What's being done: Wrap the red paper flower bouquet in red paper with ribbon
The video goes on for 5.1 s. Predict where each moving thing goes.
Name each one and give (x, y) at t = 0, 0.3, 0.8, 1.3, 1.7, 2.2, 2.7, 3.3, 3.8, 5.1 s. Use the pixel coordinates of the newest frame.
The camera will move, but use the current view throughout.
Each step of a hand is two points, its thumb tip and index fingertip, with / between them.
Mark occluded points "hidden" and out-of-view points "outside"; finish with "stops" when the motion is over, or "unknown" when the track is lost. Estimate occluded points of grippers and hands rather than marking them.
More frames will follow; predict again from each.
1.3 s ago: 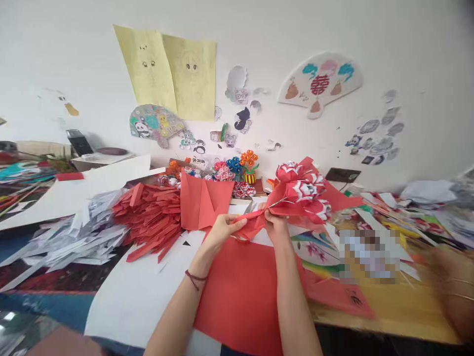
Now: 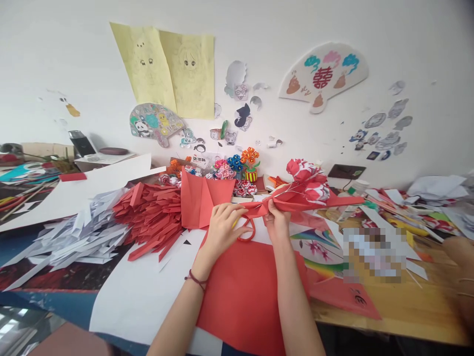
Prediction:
paper flower bouquet in red wrapping paper: (298, 194) (293, 192) (284, 186) (287, 189) (289, 189) (293, 189) (292, 185) (288, 183) (287, 183) (278, 189)
left hand: (250, 224)/(248, 211) (252, 221)/(247, 219) (252, 219)/(244, 223) (248, 217)/(243, 225) (247, 219)/(241, 227) (246, 219)/(241, 226) (250, 223)/(244, 222) (247, 221)/(244, 226) (249, 222)/(242, 232) (251, 243)/(257, 244)
right hand: (269, 200)/(272, 200) (266, 199)/(266, 205) (262, 199)/(262, 204) (260, 200)/(262, 203) (264, 199)/(266, 204) (267, 199)/(269, 205) (271, 201)/(270, 207) (270, 201)/(270, 213) (267, 201)/(269, 206) (268, 199)/(266, 199)

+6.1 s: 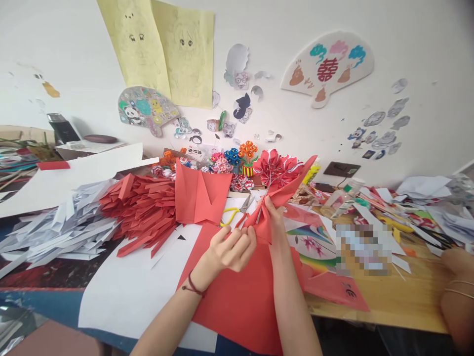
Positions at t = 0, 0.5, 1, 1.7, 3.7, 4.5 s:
paper flower bouquet in red wrapping paper: (280, 185) (292, 185) (293, 184) (291, 177) (286, 182) (280, 182)
left hand: (246, 234)/(253, 237) (243, 219)/(247, 231) (249, 211)/(247, 219) (251, 199)/(249, 210) unknown
right hand: (269, 195)/(265, 199) (274, 197)/(271, 200) (272, 192)/(270, 193) (275, 185)/(270, 189) (267, 187)/(265, 187) (263, 188)/(260, 191)

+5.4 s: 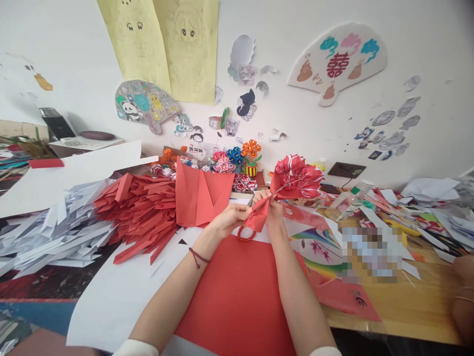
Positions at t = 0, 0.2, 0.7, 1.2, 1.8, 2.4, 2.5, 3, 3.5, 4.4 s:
paper flower bouquet in red wrapping paper: (290, 183) (293, 183) (291, 183) (292, 179) (291, 179) (298, 185) (300, 185) (298, 184) (293, 184) (289, 183)
left hand: (256, 212)/(250, 218) (259, 212)/(254, 218) (260, 217)/(259, 217) (263, 213)/(259, 218) (263, 215)/(260, 224) (263, 215)/(263, 215) (263, 214)/(263, 215) (261, 216)/(263, 216) (263, 216)/(266, 215) (259, 216)/(259, 216)

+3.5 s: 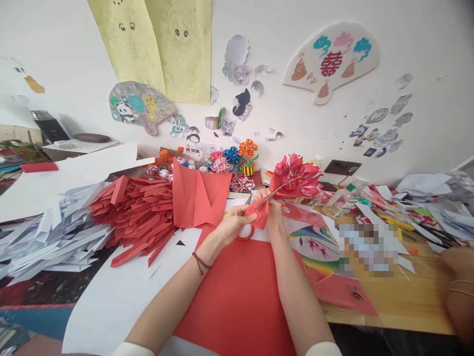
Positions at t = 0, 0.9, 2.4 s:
paper flower bouquet in red wrapping paper: (289, 183) (285, 182) (272, 178)
left hand: (260, 215)/(262, 214) (256, 215)/(256, 215) (245, 203)/(249, 200)
right hand: (266, 194)/(269, 198) (262, 199)/(265, 203) (250, 198)/(254, 204)

